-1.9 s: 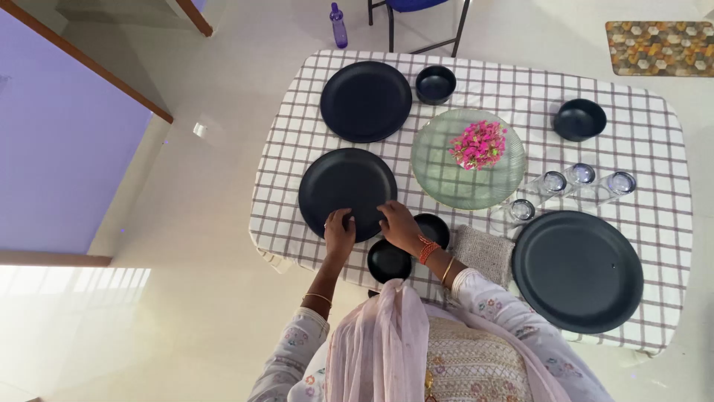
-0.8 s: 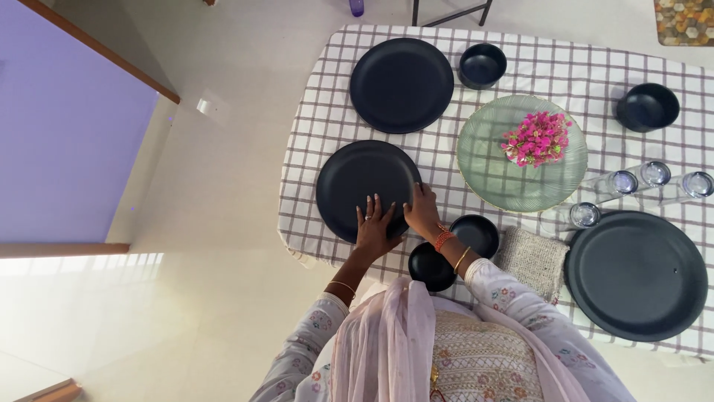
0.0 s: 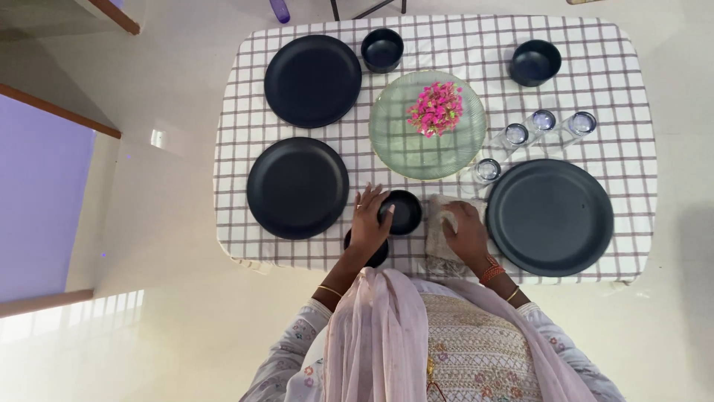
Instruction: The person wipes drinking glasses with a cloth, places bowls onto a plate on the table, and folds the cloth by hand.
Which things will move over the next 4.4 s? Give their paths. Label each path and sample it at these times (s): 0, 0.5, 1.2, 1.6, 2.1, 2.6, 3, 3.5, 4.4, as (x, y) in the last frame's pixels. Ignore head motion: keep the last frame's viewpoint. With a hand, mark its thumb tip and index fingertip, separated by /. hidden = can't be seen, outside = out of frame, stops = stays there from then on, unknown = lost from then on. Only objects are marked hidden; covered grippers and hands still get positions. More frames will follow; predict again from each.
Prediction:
beige fringed cloth: (452, 234) (463, 212) (502, 161) (482, 163) (493, 171) (529, 206) (548, 185) (522, 214) (529, 224)
clear drinking glass: (483, 173) (483, 173) (476, 184) (479, 192) (482, 202) (485, 212) (511, 187) (502, 187) (510, 227)
left hand: (391, 209)/(387, 193) (456, 215)/(458, 198) (470, 191)/(467, 161) (462, 193)/(458, 162) (463, 196)/(462, 191) (464, 204)/(470, 206) (516, 206)/(519, 199) (503, 203)/(497, 203) (502, 226)/(507, 228)
right hand: (442, 221)/(445, 206) (456, 234)/(452, 211) (489, 181)/(503, 152) (469, 179)/(484, 138) (482, 191)/(491, 157) (516, 213)/(533, 177) (545, 183)/(562, 163) (508, 233)/(525, 166) (518, 216)/(504, 185)

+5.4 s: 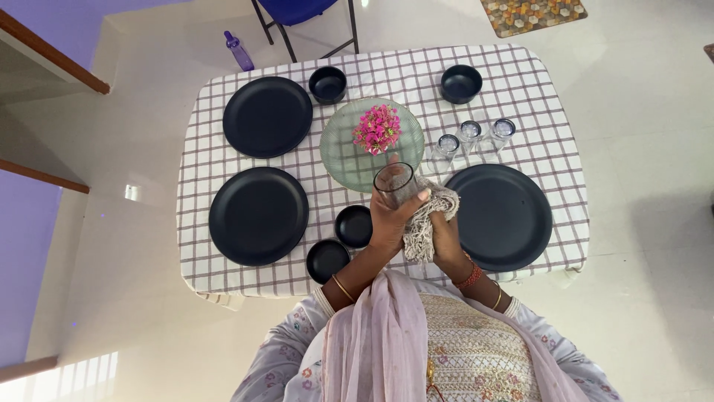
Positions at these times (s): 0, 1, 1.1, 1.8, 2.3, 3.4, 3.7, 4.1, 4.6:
beige fringed cloth: (430, 221) (427, 216) (427, 218) (427, 227) (434, 226) (426, 214) (430, 236) (432, 217) (400, 214)
clear drinking glass: (398, 188) (402, 207) (398, 210) (408, 212) (402, 214) (404, 209) (413, 220) (414, 205) (361, 190)
left hand: (421, 196)/(403, 173) (416, 228)/(401, 189) (416, 233)/(402, 192) (404, 229)/(410, 193) (399, 235)/(400, 196) (402, 235)/(407, 193) (399, 225)/(416, 199) (403, 217)/(412, 163) (374, 185)/(374, 180)
right hand: (430, 206)/(425, 194) (425, 247)/(419, 197) (424, 257)/(411, 202) (434, 245)/(416, 211) (440, 230)/(425, 209) (429, 236)/(425, 200) (430, 240)/(427, 222) (427, 219)/(426, 208) (385, 236)/(392, 211)

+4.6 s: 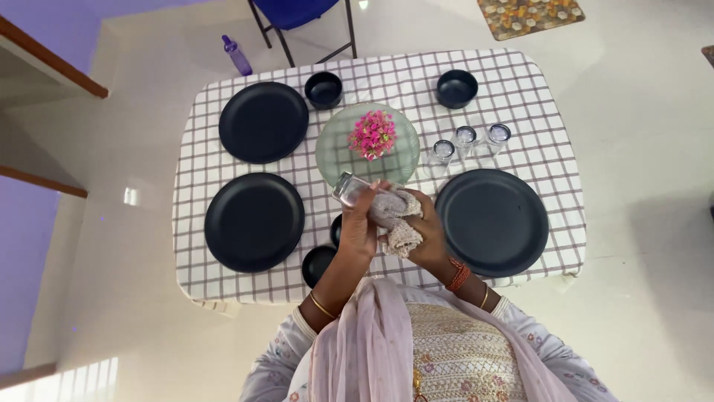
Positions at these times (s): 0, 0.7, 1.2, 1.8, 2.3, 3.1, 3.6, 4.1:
beige fringed cloth: (397, 219) (404, 218) (406, 229) (407, 232) (387, 214) (389, 216) (406, 219) (392, 216)
clear drinking glass: (359, 193) (365, 193) (378, 188) (373, 196) (352, 184) (365, 195) (362, 197) (371, 191)
left hand: (372, 189)/(372, 184) (372, 184)/(368, 180) (387, 190)/(380, 171) (387, 193)/(383, 185) (369, 183)/(355, 176) (368, 194)/(369, 182) (375, 192)/(365, 183) (355, 185)/(359, 186)
right hand: (382, 241)/(390, 215) (392, 232)/(400, 212) (414, 230)/(401, 212) (409, 216)/(405, 204) (374, 238)/(383, 202) (374, 221)/(376, 169) (397, 221)/(393, 222) (375, 226)/(391, 177)

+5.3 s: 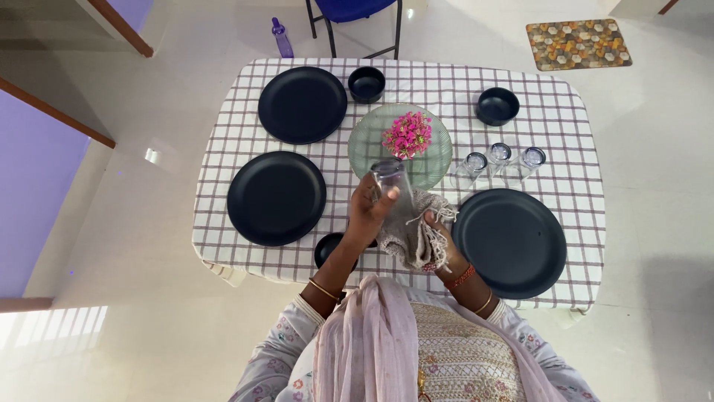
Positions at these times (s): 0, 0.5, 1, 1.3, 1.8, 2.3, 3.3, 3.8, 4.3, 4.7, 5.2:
beige fringed cloth: (419, 231) (429, 217) (429, 227) (433, 211) (430, 235) (444, 210) (443, 218) (447, 212) (443, 217) (443, 240) (444, 222)
clear drinking glass: (394, 188) (399, 181) (402, 190) (391, 186) (404, 207) (408, 205) (404, 198) (408, 190) (399, 203) (412, 232) (414, 211)
left hand: (393, 191)/(392, 176) (413, 197)/(389, 179) (412, 208)/(408, 184) (408, 194)/(396, 178) (429, 227)/(408, 190) (434, 218)/(408, 186) (426, 213)/(404, 190) (418, 207)/(399, 183) (422, 219)/(408, 194) (423, 256)/(424, 213) (436, 227)/(409, 190)
right hand: (428, 211)/(410, 221) (412, 221)/(412, 206) (431, 216)/(414, 214) (413, 219)/(411, 214) (435, 227)/(416, 204) (446, 205)/(423, 202) (443, 213)/(416, 209) (439, 208)/(419, 197) (440, 216)/(417, 210) (435, 201)/(408, 205) (451, 204)/(421, 199)

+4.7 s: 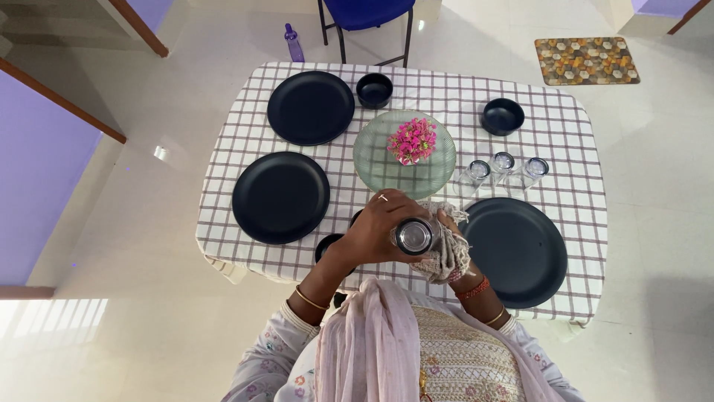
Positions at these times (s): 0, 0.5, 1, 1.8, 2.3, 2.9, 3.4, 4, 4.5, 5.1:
beige fringed cloth: (445, 246) (446, 228) (447, 245) (446, 220) (415, 221) (433, 227) (444, 236) stops
clear drinking glass: (415, 236) (417, 215) (432, 243) (432, 230) (386, 197) (381, 208) (390, 203) (351, 187) (344, 170) (350, 176)
left hand: (425, 259)/(427, 217) (439, 231)/(412, 195) (418, 258)/(435, 219) (420, 241)/(419, 204) (411, 209)/(383, 193) (400, 222)/(379, 204) (387, 219)/(371, 189) (344, 201)/(326, 170) (321, 187)/(327, 166) (328, 191)/(332, 170)
right hand: (438, 207)/(411, 210) (453, 210)/(425, 205) (445, 217)/(419, 217) (437, 207)/(421, 211) (398, 237)/(419, 198) (425, 243)/(434, 209) (388, 229)/(387, 183) (332, 195)/(332, 167) (326, 176)/(330, 151) (329, 181)/(336, 157)

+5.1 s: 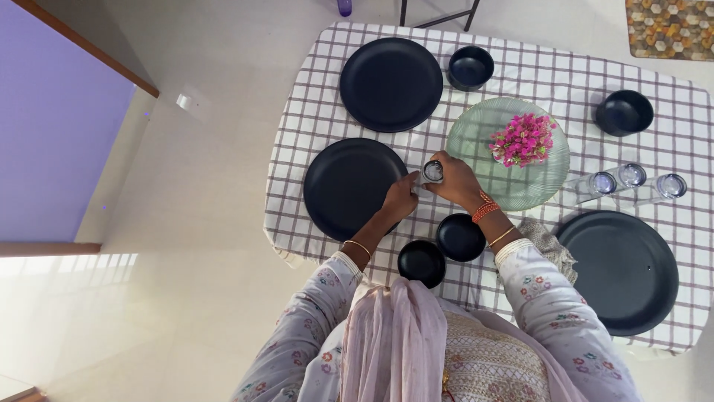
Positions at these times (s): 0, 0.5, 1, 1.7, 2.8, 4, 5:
beige fringed cloth: (549, 248) (549, 248) (549, 248) (549, 248) (549, 248) (576, 273) (616, 257)
small black bowl: (461, 237) (461, 237) (464, 241) (492, 247) (630, 269) (655, 271) (655, 271)
clear drinking glass: (596, 185) (596, 185) (596, 185) (596, 185) (596, 185) (612, 185) hidden
left hand: (412, 194)/(418, 171) (407, 196)/(415, 176) (408, 219)/(411, 199) (479, 243)/(473, 226) (593, 274)/(592, 251) (616, 205)/(600, 166) (591, 257)/(593, 230)
right hand: (424, 188)/(434, 161) (421, 196)/(431, 162) (480, 240)/(486, 228) (512, 256)/(518, 241) (645, 269)/(651, 261) (574, 283)/(571, 255) (616, 267)/(630, 234)

